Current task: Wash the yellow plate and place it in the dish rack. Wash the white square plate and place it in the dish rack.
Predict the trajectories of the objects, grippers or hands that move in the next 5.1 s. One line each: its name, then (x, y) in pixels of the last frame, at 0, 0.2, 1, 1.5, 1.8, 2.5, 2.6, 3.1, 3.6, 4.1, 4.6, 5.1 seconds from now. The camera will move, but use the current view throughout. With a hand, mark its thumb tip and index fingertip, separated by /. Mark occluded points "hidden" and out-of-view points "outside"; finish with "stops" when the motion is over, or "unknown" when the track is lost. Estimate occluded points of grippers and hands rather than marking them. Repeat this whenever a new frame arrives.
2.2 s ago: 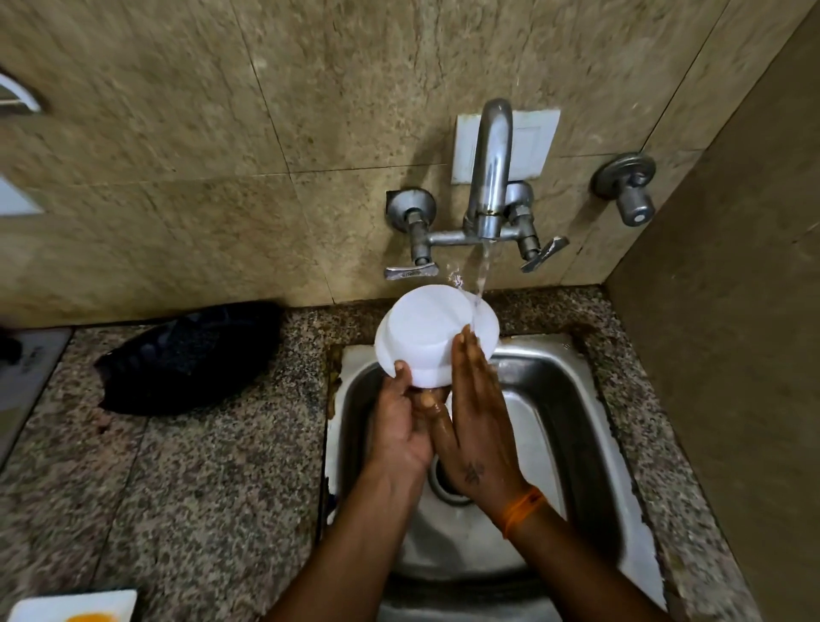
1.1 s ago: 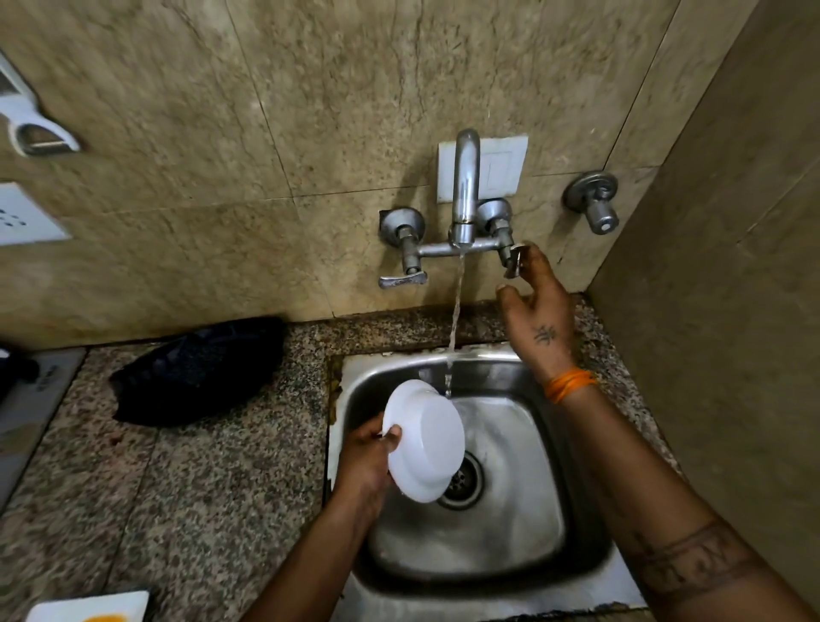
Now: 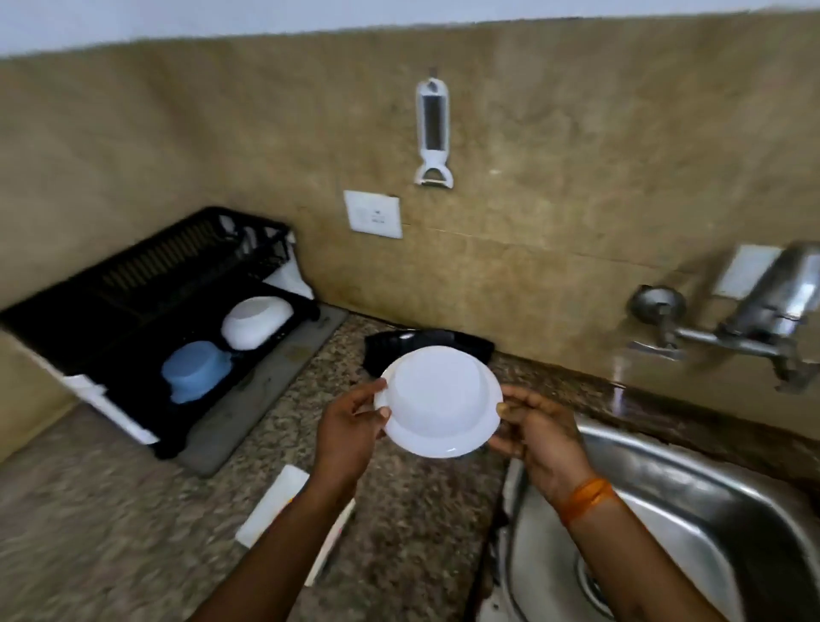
white round bowl: (439, 400) (313, 322) (223, 250) (230, 255) (219, 249) (211, 237) (211, 237) (211, 237) (211, 237) hidden hidden hidden
white square plate: (284, 516) (284, 516) (284, 516) (284, 516) (284, 516) (284, 516) (284, 516) (319, 507) (514, 471) (660, 450) (662, 442) (665, 454)
left hand: (374, 406)/(374, 381) (222, 331)/(224, 308) (168, 228)/(169, 234) (186, 246)/(177, 248) (169, 236)/(156, 224) (229, 450)/(232, 446) (242, 494)/(240, 497) (282, 506)/(283, 503) (484, 487)/(484, 460) (629, 457)/(619, 421) (639, 452)/(636, 424) (640, 457)/(642, 430)
right hand: (485, 404)/(478, 386) (340, 307)/(334, 294) (229, 228)/(226, 227) (232, 229)/(232, 233) (217, 217)/(217, 223) (307, 395)/(294, 400) (320, 429)/(308, 435) (365, 468)/(353, 473) (624, 451)/(616, 448) (790, 358)/(790, 371) (676, 469)/(683, 449) (659, 453)/(681, 439)

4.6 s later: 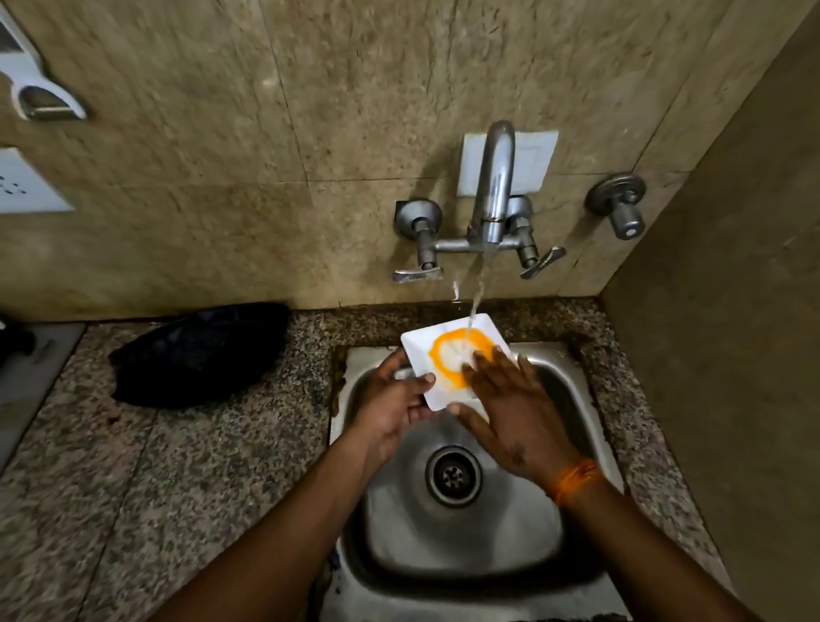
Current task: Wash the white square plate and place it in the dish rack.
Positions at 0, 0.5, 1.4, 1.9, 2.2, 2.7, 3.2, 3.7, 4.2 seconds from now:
white square plate: (457, 360) (463, 368) (464, 374) (474, 370) (465, 367) (455, 377) (445, 388) (451, 382) (475, 363)
left hand: (436, 382)/(430, 353) (439, 386)/(439, 355) (428, 384)/(431, 354) (511, 433)/(495, 381) (492, 397)/(473, 353) (410, 375)/(419, 364) (397, 392)/(407, 370) (419, 383)/(433, 377) (436, 369)/(450, 359)
right hand: (461, 396)/(472, 363) (447, 382)/(473, 350) (491, 378)/(510, 343) (503, 386)/(492, 370) (494, 388)/(487, 373) (487, 385)/(483, 366) (479, 389)/(492, 413) (441, 412)/(457, 376) (448, 405)/(463, 354)

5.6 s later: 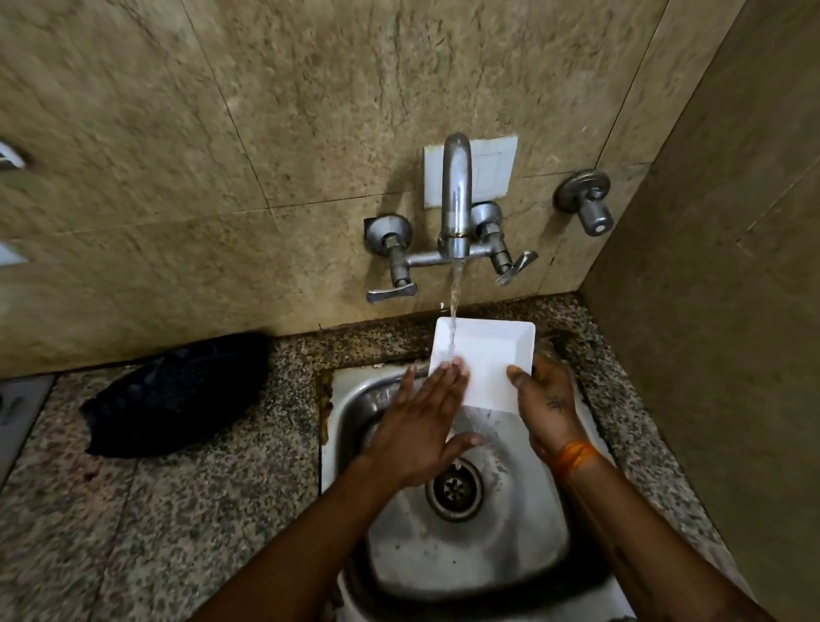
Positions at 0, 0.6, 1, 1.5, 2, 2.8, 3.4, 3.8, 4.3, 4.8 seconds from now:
white square plate: (483, 364) (445, 387) (429, 370) (435, 399) (455, 425) (450, 408) (482, 370) (466, 381) (433, 364) (420, 359)
left hand: (485, 436)/(466, 371) (413, 378)/(422, 378) (402, 377)/(411, 375) (408, 389)/(415, 391) (424, 424)/(432, 407) (433, 385)/(444, 371) (486, 352)/(455, 317) (423, 356)/(429, 357) (398, 366)/(410, 361) (380, 376)/(389, 372)
right hand: (511, 365)/(505, 348) (475, 379)/(479, 357) (434, 453)/(435, 396) (487, 425)/(464, 403) (490, 425)/(484, 404) (466, 385)/(465, 345) (500, 385)/(488, 370) (513, 361)/(502, 355) (423, 408)/(433, 351) (426, 400)/(441, 336)

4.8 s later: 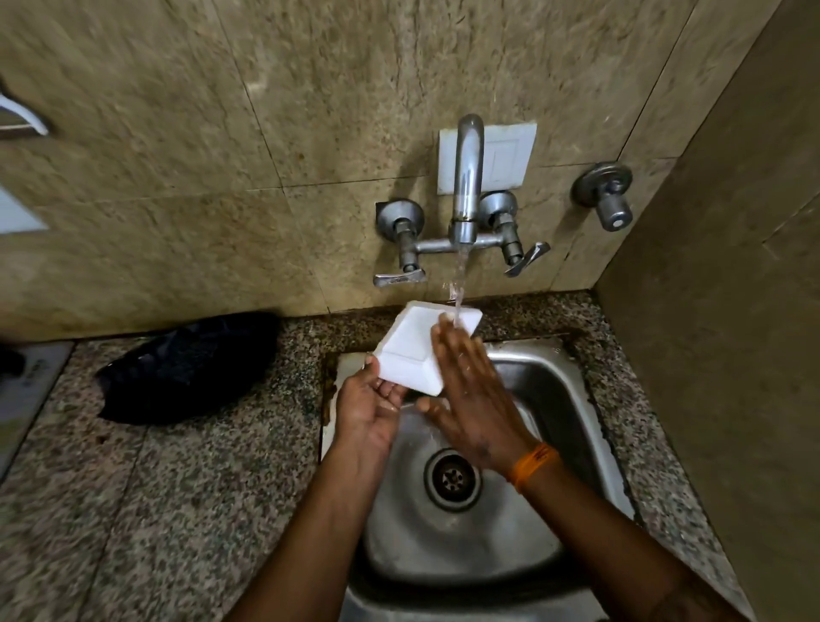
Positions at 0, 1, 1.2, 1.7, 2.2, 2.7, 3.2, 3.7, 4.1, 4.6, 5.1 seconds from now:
white square plate: (423, 346) (456, 369) (450, 371) (445, 354) (445, 389) (442, 391) (424, 421) outside outside outside outside
left hand: (383, 361)/(392, 358) (423, 376)/(432, 365) (423, 376)/(436, 367) (420, 368)/(431, 358) (393, 396)/(399, 371) (392, 401)/(396, 384) (394, 433)/(384, 394) outside outside outside outside
right hand: (425, 386)/(445, 324) (470, 390)/(484, 354) (436, 401)/(461, 348) (451, 396)/(465, 354) (532, 294)/(537, 248) (485, 360)/(493, 313) (474, 409)/(456, 388) outside outside outside outside

